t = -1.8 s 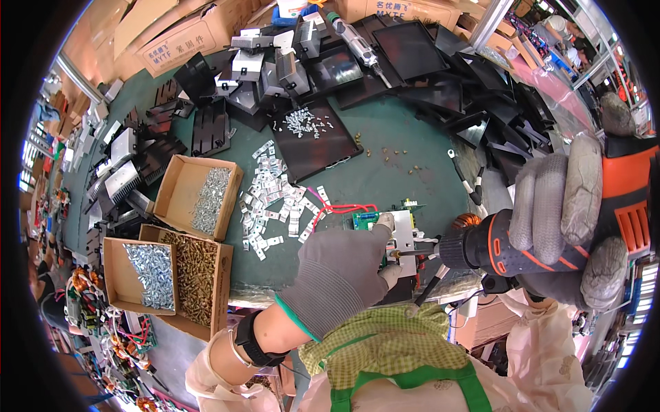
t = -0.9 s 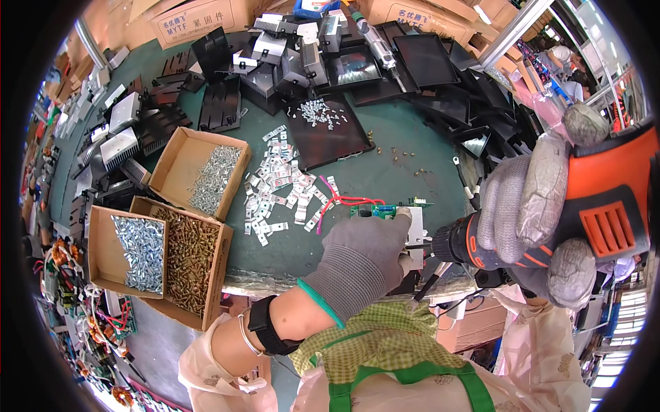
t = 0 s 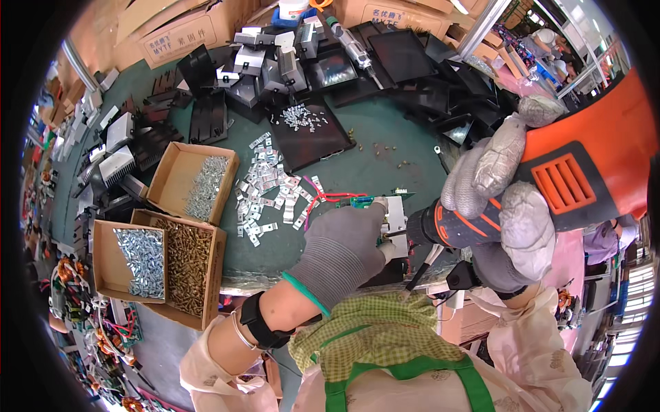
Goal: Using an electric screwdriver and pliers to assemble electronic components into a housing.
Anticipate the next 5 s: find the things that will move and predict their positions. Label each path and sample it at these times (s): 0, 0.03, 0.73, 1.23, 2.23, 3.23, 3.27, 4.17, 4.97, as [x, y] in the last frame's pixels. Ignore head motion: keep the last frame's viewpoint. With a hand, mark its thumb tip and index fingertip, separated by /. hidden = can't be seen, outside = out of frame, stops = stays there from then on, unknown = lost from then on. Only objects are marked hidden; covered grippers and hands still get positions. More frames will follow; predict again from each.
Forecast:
orange and black electric screwdriver: [552, 185] [554, 185] [555, 191] [542, 190] [550, 197] [525, 144] [520, 145] [553, 114] [551, 130]
left hand: [399, 252]/[368, 220] [398, 252]/[369, 220] [393, 251]/[375, 206] [396, 250]/[374, 208] [386, 247]/[375, 211] [384, 250]/[374, 210] [384, 250]/[374, 210] [385, 243]/[370, 209] [380, 247]/[367, 203]
right hand: [497, 286]/[485, 193] [498, 286]/[485, 194] [538, 271]/[517, 182] [529, 276]/[516, 197] [523, 246]/[489, 120] [528, 219]/[498, 49] [521, 217]/[493, 52] [471, 118]/[469, 102] [464, 153]/[468, 134]

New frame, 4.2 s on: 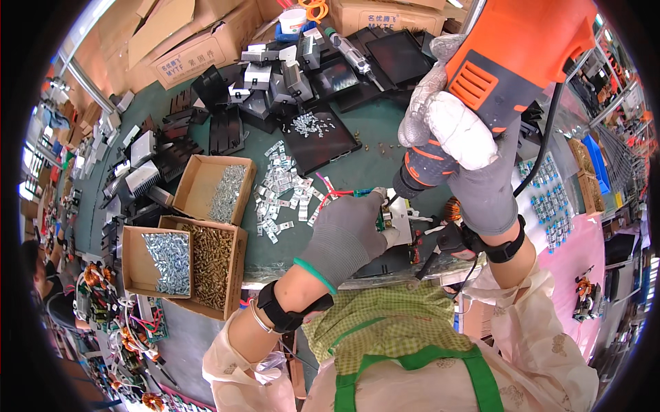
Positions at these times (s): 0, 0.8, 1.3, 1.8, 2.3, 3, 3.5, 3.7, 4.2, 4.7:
orange and black electric screwdriver: [493, 82] [492, 99] [550, 88] [478, 176] [485, 189] [484, 181] stops
circuit board assembly with heatsink and wires: [392, 221] [393, 225] [382, 219] [382, 219] [382, 219] [377, 221] [420, 188] [441, 191] [392, 240] [421, 208]
black housing cover plate: [398, 57] [398, 57] [398, 57] [398, 57] [398, 57] [398, 57] [398, 57] [398, 57] [406, 50] outside
left hand: [390, 233]/[376, 203] [386, 237]/[373, 197] [353, 201]/[335, 175] [193, 177]/[217, 179] [200, 237]/[201, 235] [293, 263]/[284, 247] [307, 203]/[306, 184] [324, 148]/[320, 133] [403, 84]/[401, 76] [379, 30]/[378, 19]
right hand: [419, 103]/[422, 91] [414, 133]/[421, 118] [562, 71]/[529, 61] [474, 181]/[478, 164] [485, 180]/[495, 159] [390, 248]/[376, 180] [432, 229]/[433, 144] [450, 233]/[459, 147] [402, 269]/[389, 207] [429, 244]/[433, 169]

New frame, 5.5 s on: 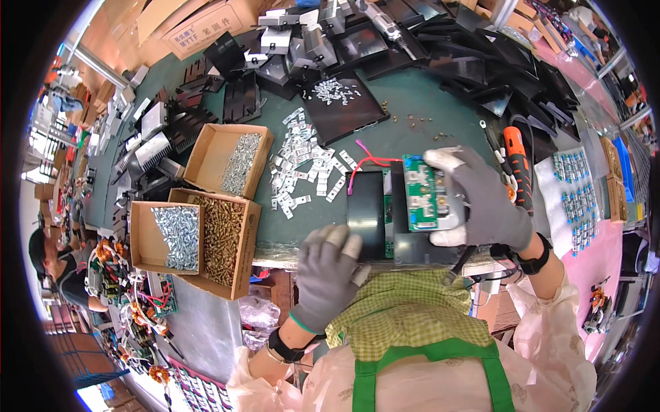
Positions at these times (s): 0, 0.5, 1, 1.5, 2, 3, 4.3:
circuit board assembly with heatsink and wires: [425, 201] [408, 201] [403, 204] [400, 205] [400, 206] [402, 206] [405, 201]
left hand: [363, 266]/[358, 252] [375, 264]/[369, 250] [375, 267]/[368, 254] [376, 268]/[368, 255] [374, 268]/[367, 255] [368, 262]/[364, 248] [393, 257]/[370, 218]
right hand: [435, 235]/[429, 157] [424, 236]/[418, 153] [422, 238]/[410, 159] [420, 241]/[405, 161] [422, 238]/[406, 161] [415, 232]/[403, 163] [448, 258]/[452, 219]

